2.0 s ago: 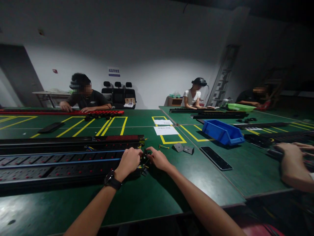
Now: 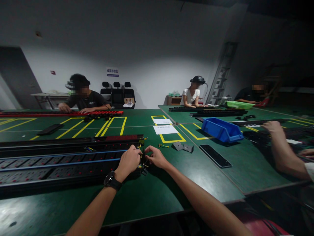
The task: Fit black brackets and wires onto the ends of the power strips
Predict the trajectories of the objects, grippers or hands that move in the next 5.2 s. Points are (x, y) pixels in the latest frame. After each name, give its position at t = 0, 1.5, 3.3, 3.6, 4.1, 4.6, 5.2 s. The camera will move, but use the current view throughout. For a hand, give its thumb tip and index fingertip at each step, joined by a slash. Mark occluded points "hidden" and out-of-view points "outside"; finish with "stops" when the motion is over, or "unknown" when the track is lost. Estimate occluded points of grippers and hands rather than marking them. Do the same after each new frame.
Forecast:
black terminal block: (145, 158) (168, 142) (168, 150) stops
black metal bracket: (188, 148) (188, 148) (185, 145) (159, 148) (145, 157) (145, 155) (144, 154)
right hand: (145, 157)/(145, 154) (171, 141)/(170, 143) (191, 142)/(190, 137) (162, 145)/(157, 144) (149, 153)/(147, 152) (146, 156)/(144, 150) (144, 156)/(142, 148)

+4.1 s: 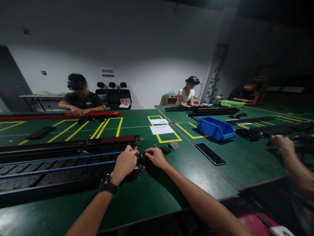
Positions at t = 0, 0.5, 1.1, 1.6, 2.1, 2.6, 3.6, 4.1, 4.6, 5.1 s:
right hand: (146, 154)/(143, 153) (143, 157)/(140, 151) (140, 158)/(138, 149) (142, 152)/(141, 150) (142, 152)/(145, 159) (144, 150)/(147, 156) (146, 159)/(148, 162) stops

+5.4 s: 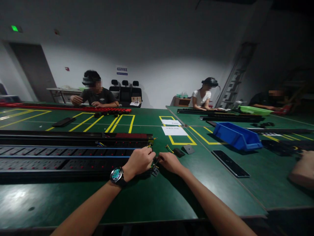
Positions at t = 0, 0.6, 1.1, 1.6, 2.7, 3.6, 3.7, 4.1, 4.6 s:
short yellow wire: hidden (169, 154) (168, 152) (160, 149) (151, 143) (150, 142) (151, 142) (153, 143) hidden
left hand: (152, 159)/(152, 159) (146, 153)/(148, 155) (147, 154)/(147, 156) (147, 150)/(150, 150) (147, 142)/(146, 142) (147, 142)/(147, 142) (149, 142)/(146, 143) stops
right hand: (160, 159)/(161, 161) (178, 140)/(178, 147) (169, 153)/(168, 151) (161, 149)/(161, 146) (154, 145)/(149, 143) (155, 149)/(147, 142) (155, 148)/(148, 142) (158, 146)/(153, 140) (182, 145)/(182, 148)

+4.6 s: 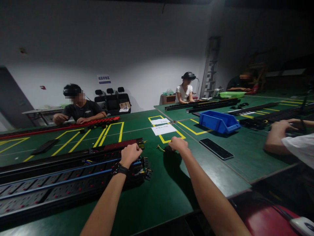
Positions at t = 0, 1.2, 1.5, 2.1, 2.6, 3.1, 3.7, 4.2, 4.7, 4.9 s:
black terminal block: (168, 149) (162, 143) (160, 146) (162, 149) (168, 147) stops
black metal bracket: (179, 144) (179, 144) (179, 144) (179, 144) (178, 143) (177, 142) (174, 133) (156, 143) (151, 147) (146, 147)
right hand: (171, 143)/(172, 146) (165, 139)/(161, 134) (164, 137)/(160, 137) (164, 147)/(162, 145) (175, 137)/(176, 135) (174, 142)/(177, 141) (173, 132)/(173, 133) (153, 146)/(154, 144) (153, 147)/(152, 144) (151, 144)/(150, 143)

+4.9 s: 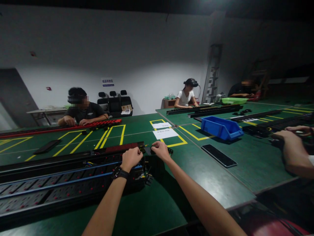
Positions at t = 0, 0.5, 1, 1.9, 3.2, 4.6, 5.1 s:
black metal bracket: (148, 151) (144, 152) (144, 153) stops
short yellow wire: hidden hidden hidden hidden (159, 154) (156, 149) (152, 146)
right hand: (153, 148)/(152, 146) (149, 152)/(146, 152) (145, 153)/(142, 152) (145, 155)/(140, 152) (160, 153)/(162, 154) (156, 148)/(155, 147) (153, 148)/(152, 146)

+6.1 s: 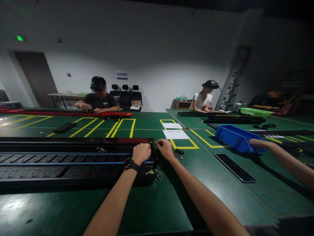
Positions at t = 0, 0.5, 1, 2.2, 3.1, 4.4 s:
black terminal block: (179, 152) (179, 152) hidden (180, 149) (159, 142) (162, 146)
right hand: (158, 144)/(157, 143) (158, 143)/(157, 141) (172, 144)/(170, 143) (181, 153)/(180, 153) (161, 143)/(158, 141) (162, 144)/(163, 142)

